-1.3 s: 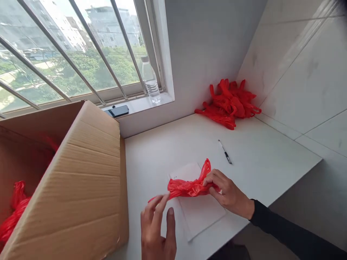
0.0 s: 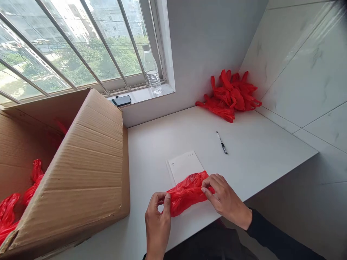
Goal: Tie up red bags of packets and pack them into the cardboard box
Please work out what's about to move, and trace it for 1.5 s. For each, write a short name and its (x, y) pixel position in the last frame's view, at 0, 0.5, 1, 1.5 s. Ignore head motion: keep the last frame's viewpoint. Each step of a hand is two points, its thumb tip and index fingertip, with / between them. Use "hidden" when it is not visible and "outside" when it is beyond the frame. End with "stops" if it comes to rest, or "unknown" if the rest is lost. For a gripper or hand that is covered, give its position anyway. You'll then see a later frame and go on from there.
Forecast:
left hand: (169, 195)/(170, 196) (168, 200)/(169, 199) (164, 204)/(164, 203) (168, 206)/(166, 206)
right hand: (204, 188)/(204, 191) (202, 188)/(202, 191) (203, 187)/(203, 189) (206, 213)/(199, 215)

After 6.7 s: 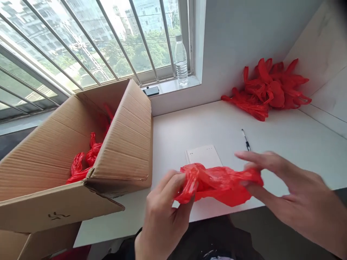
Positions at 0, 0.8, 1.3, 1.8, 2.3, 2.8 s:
red plastic bag: (218, 184) (215, 190) (211, 193) (209, 190) (200, 188) (203, 187)
left hand: (191, 188)/(197, 192) (203, 167)/(202, 172) (217, 183)/(211, 202) (206, 172)/(206, 194) (205, 186)/(206, 182) (192, 177)/(198, 158)
right hand: (240, 183)/(227, 162) (228, 168)/(213, 162) (213, 180)/(208, 176) (209, 170)/(212, 175) (205, 187)/(199, 171) (202, 167)/(199, 172)

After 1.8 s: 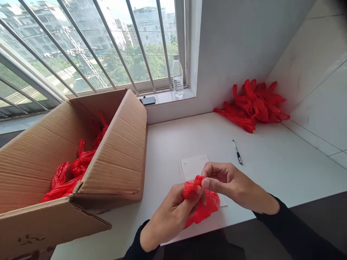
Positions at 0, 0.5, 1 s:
red plastic bag: (202, 204) (193, 201) (197, 200)
left hand: (200, 185)/(199, 208) (198, 200)/(200, 195) (186, 189)/(192, 170)
right hand: (203, 183)/(205, 187) (199, 200)/(193, 183) (196, 179)/(192, 184)

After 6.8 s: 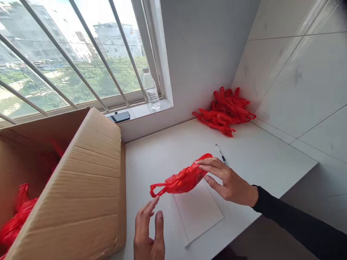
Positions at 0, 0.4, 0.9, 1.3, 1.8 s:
red plastic bag: (184, 180) (191, 206) (193, 211) stops
left hand: (162, 213)/(159, 198) (181, 211)/(184, 199) (186, 219)/(190, 215) (186, 218)/(186, 206) (174, 216)/(176, 217)
right hand: (207, 178)/(194, 169) (208, 207)/(196, 201) (203, 208)/(202, 212) (211, 204)/(210, 208) (215, 200)/(213, 201)

